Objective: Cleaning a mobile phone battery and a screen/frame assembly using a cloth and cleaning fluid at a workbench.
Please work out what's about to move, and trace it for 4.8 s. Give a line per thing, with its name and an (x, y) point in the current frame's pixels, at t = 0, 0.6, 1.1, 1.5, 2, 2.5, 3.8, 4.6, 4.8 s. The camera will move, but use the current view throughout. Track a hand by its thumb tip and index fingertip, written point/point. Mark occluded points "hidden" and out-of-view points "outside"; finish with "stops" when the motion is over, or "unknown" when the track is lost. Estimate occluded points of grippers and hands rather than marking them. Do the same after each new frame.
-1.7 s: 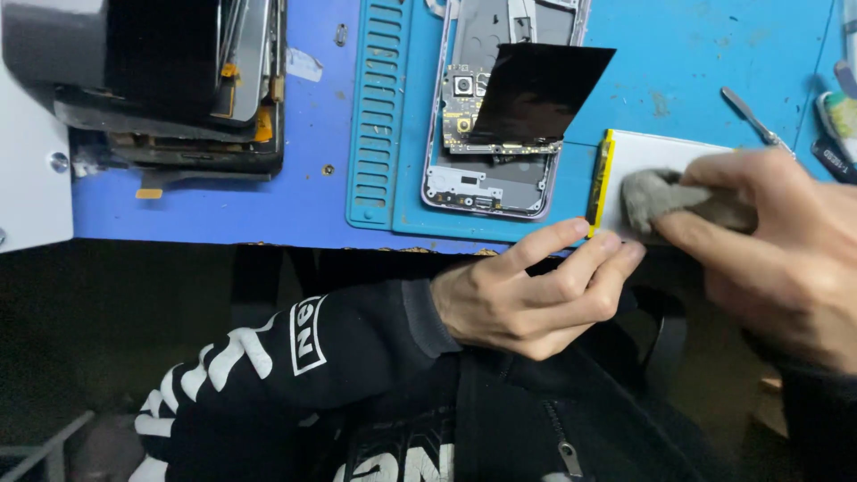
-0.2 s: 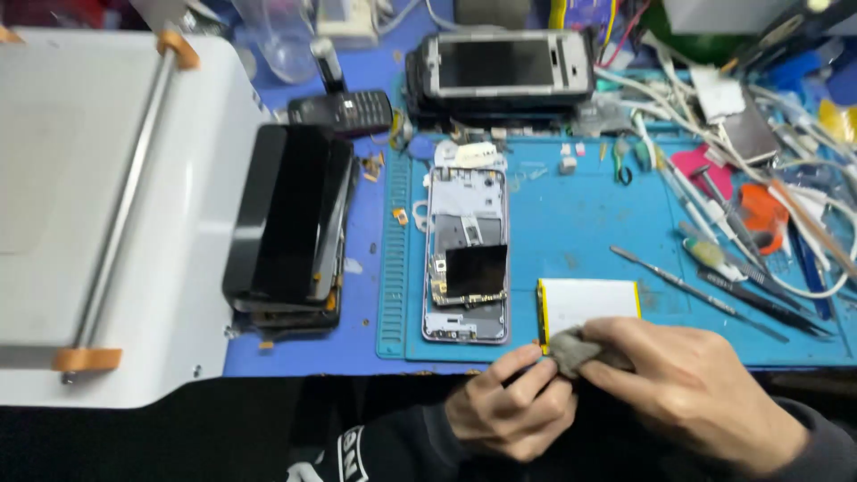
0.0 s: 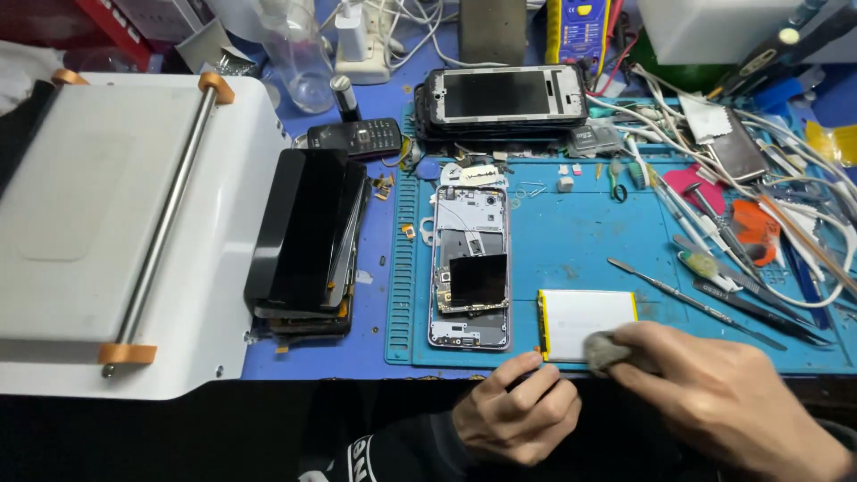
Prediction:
white battery with yellow edges: (587, 321) (587, 321) (587, 321) (587, 321) (587, 321) (587, 321) (587, 321) (565, 324) (561, 330)
grey cleaning cloth: (609, 352) (609, 364) (608, 353) (567, 362) (592, 371) (628, 371) (578, 365) (601, 320) (566, 319)
left hand: (560, 405)/(571, 398) (557, 405)/(564, 397) (542, 391)/(560, 389) (546, 395)/(560, 393) (543, 393)/(557, 390) (555, 388)/(562, 383) (547, 409)/(561, 399) (553, 398)/(563, 390) (553, 400)/(559, 397)
right hand: (627, 396)/(595, 366) (639, 396)/(611, 373) (637, 392)/(615, 366) (609, 394)/(593, 368) (626, 401)/(610, 379) (651, 402)/(632, 379) (611, 382)/(589, 364) (627, 354)/(603, 331) (600, 352)/(579, 329)

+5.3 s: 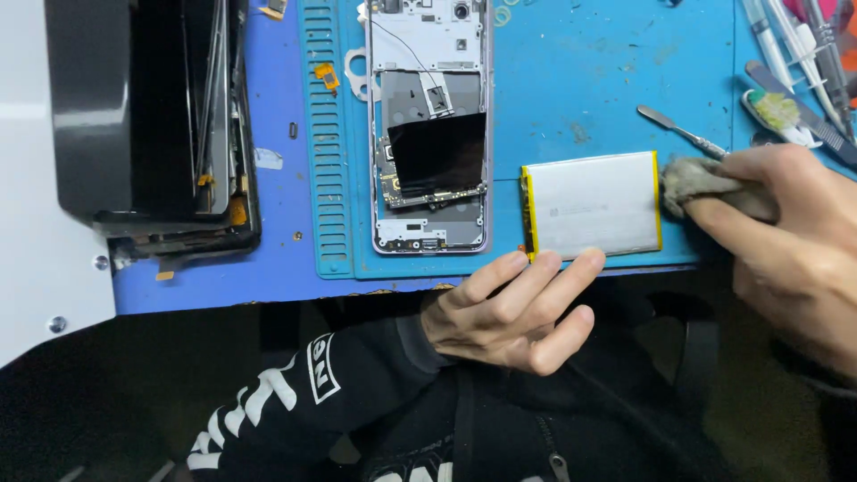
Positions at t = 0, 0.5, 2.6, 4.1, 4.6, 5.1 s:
phone screen and silver frame assembly: hidden hidden outside (691, 173) stops
double-ended metal spatula: (712, 149) (712, 149) (712, 149) (712, 149) (824, 55) hidden
left hand: (552, 300)/(564, 306) (548, 304)/(565, 305) (568, 305)/(580, 301) (567, 285)/(589, 282) (596, 293)/(605, 283) (610, 289)/(619, 280)

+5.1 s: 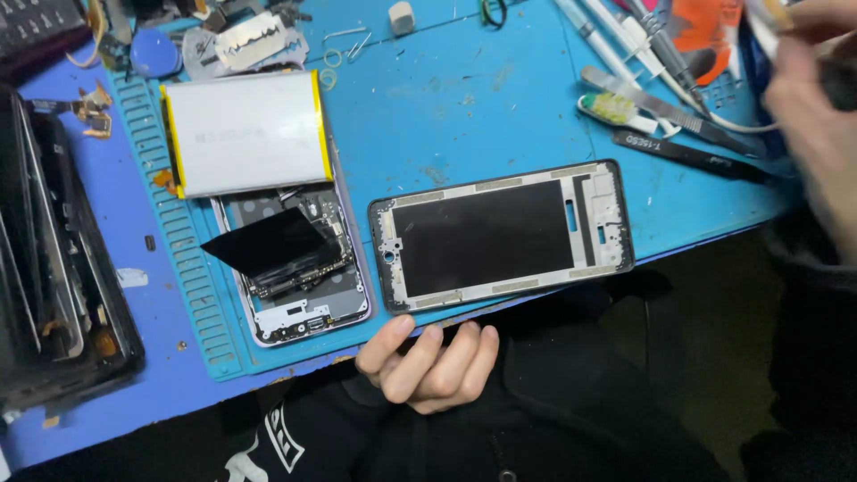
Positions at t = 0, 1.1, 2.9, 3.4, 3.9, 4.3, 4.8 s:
left hand: (487, 344)/(491, 336) (528, 418)/(521, 449) outside outside outside outside outside
right hand: (790, 91)/(791, 57) outside outside unknown

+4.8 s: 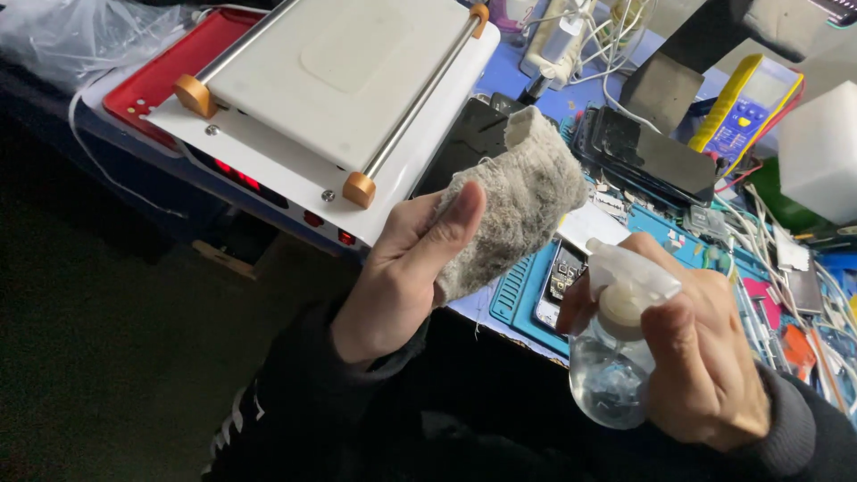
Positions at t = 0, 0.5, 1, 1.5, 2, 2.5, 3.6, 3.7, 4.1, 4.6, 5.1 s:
grey cleaning cloth: (509, 204) (504, 198) (513, 280) (530, 274) (581, 312) (556, 315) (679, 395) (682, 410) (740, 470) (721, 446) (697, 404)
phone screen and silver frame assembly: (632, 332) (632, 332) (632, 332) (632, 332) (632, 332) (632, 332) (632, 332) (632, 332) (632, 332) (632, 332) (705, 349)
clear spray bottle: (619, 341) (665, 284) (532, 43) (488, 84) stops
left hand: (457, 218)/(478, 193) (457, 189)/(503, 201) (493, 244)/(537, 274) (499, 244)/(550, 252) (557, 255)/(609, 271) (540, 257)/(577, 261) (636, 420)/(668, 361) (624, 420)/(663, 387) (634, 445)/(640, 431) (619, 369)/(638, 296) (684, 401)/(712, 311)
right hand: (673, 293)/(584, 292) (687, 258)/(626, 257) (595, 17)/(592, 30) unknown

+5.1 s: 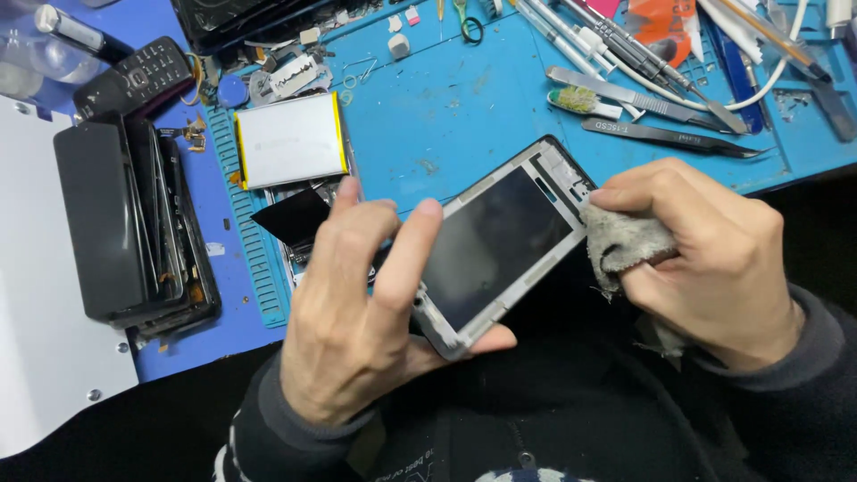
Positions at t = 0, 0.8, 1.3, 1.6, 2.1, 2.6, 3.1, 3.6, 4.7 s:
grey cleaning cloth: (629, 250) (612, 245) (570, 240) (525, 238) (518, 242) (526, 238) (554, 244) (529, 237) (504, 237)
phone screen and silver frame assembly: (493, 248) (513, 315) (509, 317) (519, 316) stops
left hand: (510, 330)/(428, 207) (528, 439)/(553, 420) (515, 420)/(533, 417) (522, 422)/(542, 419) (521, 428)/(538, 421) (515, 423)/(533, 418) (518, 421)/(533, 416) (522, 424)/(536, 420) (521, 436)/(526, 425)
right hand: (630, 235)/(612, 191) (623, 245)/(577, 199) (591, 236)/(536, 206) (549, 230)/(501, 202) (546, 242)/(492, 206) (553, 240)/(497, 207) (572, 245)/(518, 210) (557, 235)/(501, 203) (537, 236)/(483, 199)

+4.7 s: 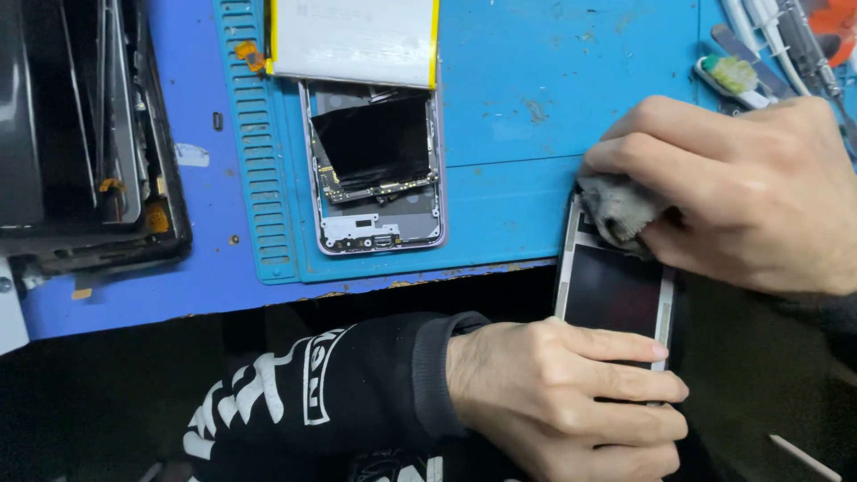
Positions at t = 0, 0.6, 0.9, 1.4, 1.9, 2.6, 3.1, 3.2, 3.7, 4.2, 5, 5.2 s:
grey cleaning cloth: (620, 209) (618, 207) (719, 230) (717, 251) (827, 212) (855, 234) (824, 237) (814, 233) (813, 238) (841, 241) (792, 259) (794, 261)
phone screen and silver frame assembly: (613, 297) (608, 301) (618, 304) (574, 288) (621, 295) (717, 322) (706, 314) (705, 312) (697, 306) (685, 294) (662, 272) (648, 269)
left hand: (648, 456)/(654, 444) outside/(654, 446) (644, 478)/(662, 463) (559, 374)/(576, 388) (578, 358)/(577, 367) (645, 375)/(709, 354) (648, 379)/(691, 350) (652, 378)/(693, 350) (639, 366)/(686, 341) (631, 355)/(679, 328) (623, 336)/(665, 304) (618, 330)/(654, 302)
right hand: (661, 213)/(607, 157) (670, 214)/(612, 156) (743, 235)/(687, 185) (723, 256)/(685, 216) (825, 220)/(783, 188) outside/(821, 173) outside/(792, 177) outside/(790, 182) (852, 249)/(787, 185) (849, 248)/(839, 221) (819, 259)/(771, 204) (808, 261)/(756, 203)

